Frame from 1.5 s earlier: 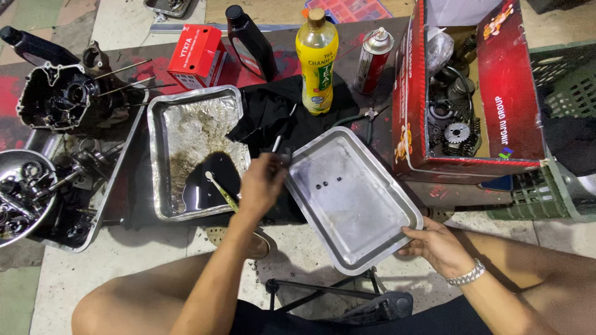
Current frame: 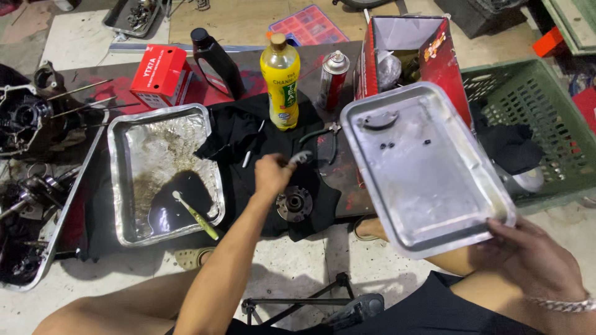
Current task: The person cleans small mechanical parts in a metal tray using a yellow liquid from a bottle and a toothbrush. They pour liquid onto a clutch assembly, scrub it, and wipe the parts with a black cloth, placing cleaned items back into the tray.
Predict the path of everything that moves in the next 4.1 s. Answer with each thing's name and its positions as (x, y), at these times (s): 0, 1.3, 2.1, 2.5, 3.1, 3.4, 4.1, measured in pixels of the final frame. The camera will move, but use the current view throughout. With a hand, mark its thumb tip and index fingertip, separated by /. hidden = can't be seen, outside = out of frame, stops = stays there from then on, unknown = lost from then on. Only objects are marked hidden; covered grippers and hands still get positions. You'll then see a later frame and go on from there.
small metal tray: (426, 167) (338, 185) (291, 187) (278, 187) stops
round clutch plate with hub: (294, 203) (255, 174) (302, 219) (283, 210) (279, 215) stops
curved clutch shoe: (300, 158) (295, 170) stops
red cardboard parts box: (412, 61) (412, 61) (412, 61) (412, 61) (422, 80) (408, 94) (397, 107)
left hand: (293, 164)/(288, 161) (250, 176)/(242, 167) (303, 216)/(301, 206) (304, 206)/(301, 193) (405, 147)/(403, 137) (383, 156)/(374, 140) (380, 163)/(370, 149)
right hand: (494, 219)/(481, 217) (402, 231)/(394, 223) (335, 214)/(332, 211) (374, 210)/(367, 202) (446, 128)/(462, 113) (456, 133)/(462, 125) (452, 129)/(459, 120)

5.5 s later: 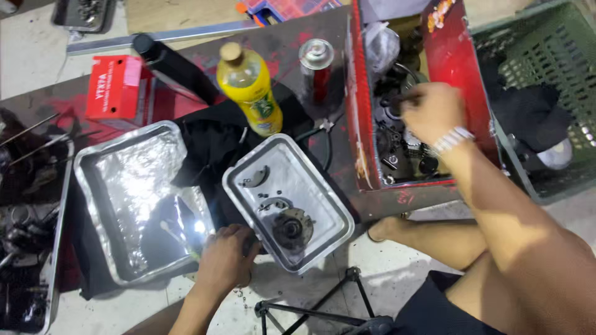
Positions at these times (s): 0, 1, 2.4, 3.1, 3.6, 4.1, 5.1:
yellow plastic bottle: (250, 91) (250, 91) (265, 79) (342, 280) (342, 291) (345, 262) (346, 251)
tan bottle cap: (231, 52) (231, 52) (252, 39) hidden hidden hidden (281, 268)
left hand: (260, 244)/(250, 232) (286, 267)/(284, 265) (242, 274)/(239, 257) outside/(300, 306) (309, 334)/(296, 307) (291, 245)/(293, 270) (295, 279)/(288, 254)
right hand: (404, 104)/(407, 99) (335, 238)/(344, 225) (233, 114)/(244, 90) (349, 317)/(332, 265) (355, 329)/(327, 286) (334, 286)/(331, 252) (341, 279)/(344, 232)

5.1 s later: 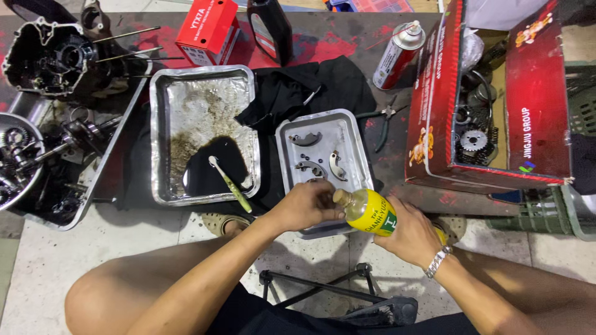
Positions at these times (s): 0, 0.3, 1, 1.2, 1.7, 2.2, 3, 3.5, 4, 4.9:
yellow plastic bottle: (384, 217) (386, 217) (395, 217) (395, 217) (396, 216) (395, 216) (385, 208) (380, 218) (377, 220) (373, 225)
tan bottle cap: (341, 197) (333, 193) (312, 171) (313, 172) (314, 173) (314, 176) (311, 176) (323, 186) (339, 199) (339, 205)
left hand: (342, 219)/(336, 198) (340, 194)/(330, 192) (315, 170)/(301, 176) (315, 172)/(301, 179) (316, 173)/(301, 180) (316, 177)/(301, 183) (313, 182)/(309, 169) (343, 191)/(327, 201) (340, 211)/(348, 192) (343, 216)/(337, 202)
right hand: (377, 238)/(389, 196) (378, 236)/(389, 192) (387, 235)/(397, 196) (387, 235)/(396, 195) (388, 234)/(396, 196) (388, 235)/(397, 195) (379, 229)/(389, 197) (374, 236)/(387, 202) (371, 242)/(387, 213) (369, 251)/(375, 215)

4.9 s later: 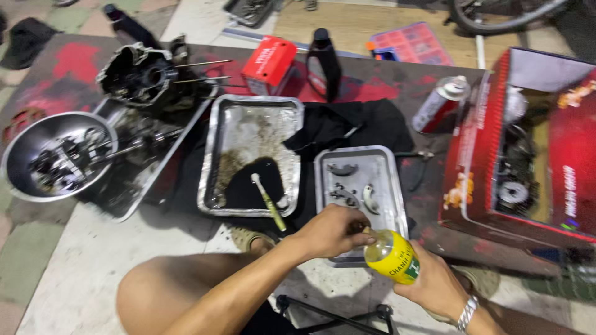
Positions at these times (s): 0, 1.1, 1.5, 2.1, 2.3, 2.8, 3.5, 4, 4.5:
round clutch plate with hub: (342, 220) (342, 220) (342, 220) (342, 220) (342, 220) (342, 220) (347, 213) (351, 206) (352, 206)
yellow plastic bottle: (396, 259) (407, 199) (381, 91) (379, 81) (384, 88) stops
tan bottle cap: (368, 232) (411, 145) (389, 62) (389, 40) (396, 48) stops
pale gray toothbrush: (350, 132) (350, 132) (344, 126) (320, 95) (300, 106) (311, 192) (386, 217) (376, 215) (385, 211)
left hand: (372, 244)/(366, 229) (344, 174)/(340, 167) (335, 136)/(333, 132) (320, 107)/(315, 106) (303, 109)/(294, 111) (312, 184)/(304, 185) (345, 217)/(340, 210) (353, 210)/(351, 199) (356, 205)/(349, 197)
right hand: (392, 283)/(400, 248) (399, 220)/(398, 185) (361, 99)/(377, 89) (364, 114)/(401, 85) (376, 189)/(393, 184) (391, 212)/(407, 204) (392, 236)/(398, 239) (382, 237)/(383, 243) (386, 230)/(386, 242)

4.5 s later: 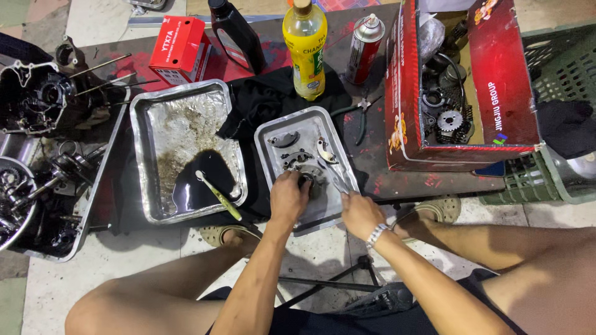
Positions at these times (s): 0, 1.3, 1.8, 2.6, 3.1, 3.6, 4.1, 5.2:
pale gray toothbrush: (337, 179) (306, 210) (314, 185) (351, 190) (353, 188) (371, 176) (366, 175) (346, 167)
left hand: (309, 180)/(301, 174) (287, 185)/(285, 177) (289, 187)/(286, 177) (293, 195)/(301, 179) (307, 191)/(300, 181) (301, 185)/(297, 175) (315, 191)/(307, 187) (303, 179)/(308, 179)
right hand: (345, 196)/(349, 208) (318, 233)/(324, 228) (327, 208)/(330, 203) (353, 200)/(358, 207) (354, 199)/(367, 201) (352, 202)/(359, 202) (351, 201)/(358, 204) (340, 186)/(334, 196)

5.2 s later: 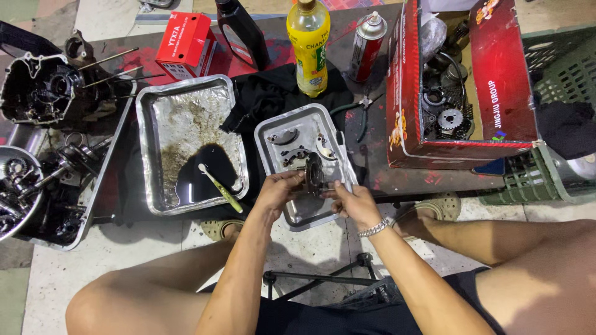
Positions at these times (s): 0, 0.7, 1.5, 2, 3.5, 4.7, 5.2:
round clutch plate with hub: (314, 175) (314, 172) (309, 170) (299, 166) (254, 122) (258, 106) (258, 106)
curved clutch shoe: (295, 154) (295, 154) (295, 154) (295, 154) (295, 154) (307, 174) (305, 174)
pale gray toothbrush: (344, 164) (346, 165) (336, 166) (326, 159) (327, 164) (329, 180) (321, 193)
left hand: (301, 175)/(306, 175) (292, 166)/(294, 177) (296, 173)/(292, 172) (289, 168)/(285, 167) (264, 129)/(259, 128) (299, 184)/(292, 184) (299, 183)/(290, 183)
right hand: (337, 183)/(332, 193) (330, 187)/(328, 189) (323, 186)/(321, 189) (331, 179)/(325, 188) (331, 179)/(325, 190) (334, 195)/(339, 187) (332, 211)/(333, 200)

